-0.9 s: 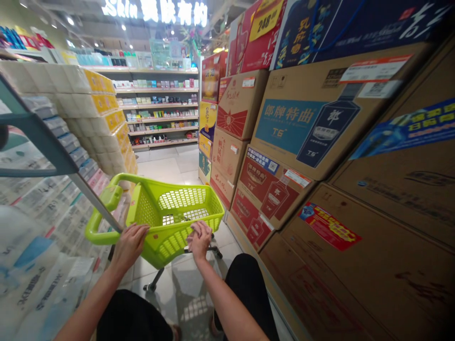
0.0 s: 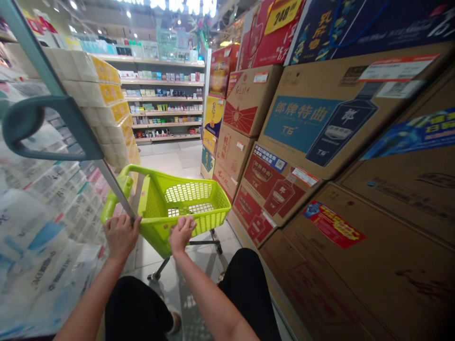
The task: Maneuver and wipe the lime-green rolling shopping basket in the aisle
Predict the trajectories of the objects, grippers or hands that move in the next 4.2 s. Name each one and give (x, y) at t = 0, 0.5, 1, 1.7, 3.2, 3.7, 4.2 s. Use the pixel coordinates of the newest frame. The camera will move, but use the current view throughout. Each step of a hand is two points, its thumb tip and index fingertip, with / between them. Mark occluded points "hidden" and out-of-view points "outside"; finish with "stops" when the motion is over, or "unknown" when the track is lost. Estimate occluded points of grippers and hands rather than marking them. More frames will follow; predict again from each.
pink cleaning cloth: (183, 224) (187, 222) (193, 222) (204, 213) (165, 230) (185, 219) (183, 230)
right hand: (182, 224)/(184, 216) (175, 220)/(178, 215) (182, 217)/(187, 210) (201, 217)/(200, 208) (165, 240)/(160, 236) (176, 223)/(180, 217) (179, 220)/(183, 215)

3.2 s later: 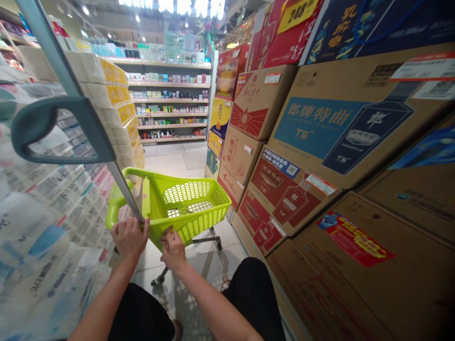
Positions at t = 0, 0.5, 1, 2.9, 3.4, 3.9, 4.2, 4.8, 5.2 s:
lime-green rolling shopping basket: (175, 208) (175, 209) (175, 211) (177, 209) (181, 206) (183, 203) (186, 202) stops
pink cleaning cloth: (168, 237) (189, 226) (186, 238) (174, 254) (178, 249) (181, 244) (182, 235) (187, 241) (190, 244)
left hand: (147, 224)/(142, 228) (148, 225)/(142, 228) (148, 225)/(142, 229) (157, 224)/(151, 228) (162, 222)/(155, 224) (170, 218)/(164, 219) (174, 218)/(168, 219) (177, 221)/(170, 224) (175, 221)/(169, 225)
right hand: (168, 247)/(163, 244) (179, 230)/(184, 224) (183, 227)/(187, 221) (170, 257)/(177, 245) unknown

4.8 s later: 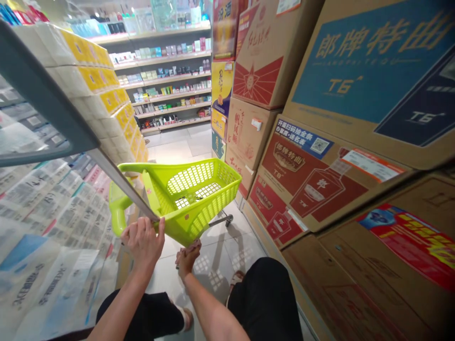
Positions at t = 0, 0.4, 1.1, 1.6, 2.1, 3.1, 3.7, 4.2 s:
lime-green rolling shopping basket: (181, 198) (182, 196) (177, 211) (180, 211) (183, 212) (178, 201) (173, 200) (164, 203)
pink cleaning cloth: (184, 238) (189, 242) (199, 208) (176, 219) (188, 218) (199, 200) (203, 197) (195, 207)
left hand: (162, 223)/(156, 226) (161, 223)/(155, 228) (155, 235)/(149, 239) (159, 237)/(155, 239) (159, 236)/(153, 240) (182, 238)/(179, 223) (177, 234)/(179, 228) (163, 231)/(160, 229)

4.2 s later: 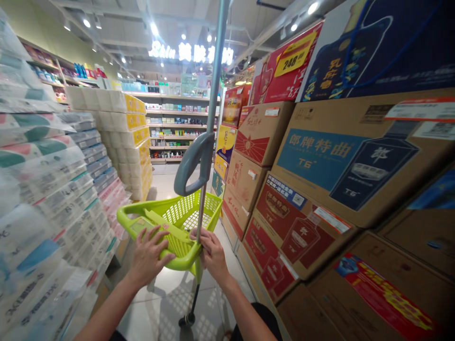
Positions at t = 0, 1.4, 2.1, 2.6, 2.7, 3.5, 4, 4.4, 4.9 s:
pink cleaning cloth: (200, 236) (220, 232) (218, 245) (219, 242) (219, 240) (241, 208) (233, 213) (242, 205) (223, 214)
left hand: (173, 252)/(169, 251) (188, 257)/(186, 257) (188, 256)/(185, 257) (189, 256)/(186, 256) (188, 256)/(186, 257) (203, 261)/(198, 258) (211, 258)/(201, 256) (205, 255)/(197, 254) (198, 258)/(191, 256)
right hand: (205, 245)/(196, 238) (223, 242)/(217, 233) (217, 247)/(220, 234) (212, 247)/(213, 239) (214, 243)/(213, 236) (217, 227)/(210, 224) (222, 230)/(218, 230) (218, 220)/(216, 216) (213, 226)/(207, 220)

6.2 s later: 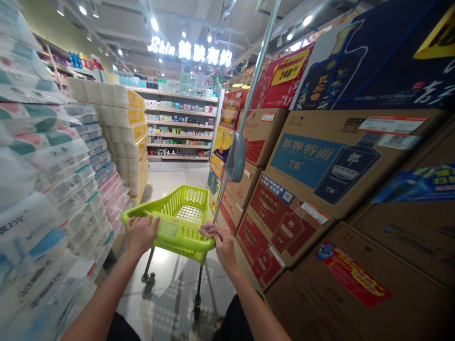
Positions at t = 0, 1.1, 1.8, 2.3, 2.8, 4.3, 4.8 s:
lime-green rolling shopping basket: (176, 221) (178, 222) (176, 218) (175, 221) (173, 227) (178, 226) (175, 230)
pink cleaning cloth: (209, 229) (221, 226) (202, 226) (193, 233) (189, 243) (206, 237) (205, 243)
left hand: (158, 220)/(153, 224) (185, 235)/(170, 250) (185, 248)/(174, 243) (183, 258)/(176, 252) (178, 272)/(179, 261) (186, 263)/(191, 255) (182, 263)/(190, 255)
right hand: (217, 236)/(209, 237) (223, 234)/(217, 233) (202, 239)/(194, 233) (192, 248)/(182, 240) (192, 256)/(181, 244) (210, 242)/(203, 241) (209, 251)/(200, 247)

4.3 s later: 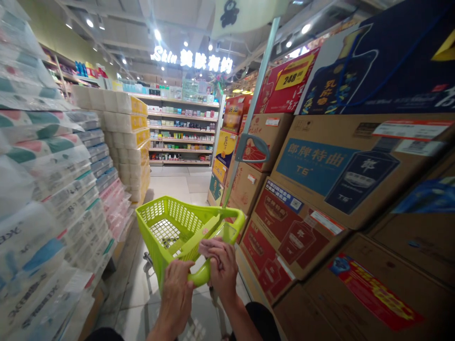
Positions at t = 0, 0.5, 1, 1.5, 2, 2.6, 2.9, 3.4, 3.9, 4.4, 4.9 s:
lime-green rolling shopping basket: (182, 237) (183, 241) (181, 238) (178, 243) (176, 246) (176, 249) (175, 250) (180, 244) (183, 247) (178, 246) (174, 243)
pink cleaning cloth: (213, 249) (211, 256) (210, 245) (210, 242) (214, 238) (198, 231) (203, 220) (218, 218) (214, 232) (187, 251) (176, 281)
right hand: (217, 256)/(209, 254) (216, 265)/(206, 260) (212, 257)/(202, 257) (214, 251)/(206, 252) (220, 238)/(214, 242) (196, 234)/(197, 228) (204, 226)/(200, 221) (218, 226)/(214, 220) (215, 238)/(210, 230) (189, 263)/(181, 249) (190, 294)/(178, 299)

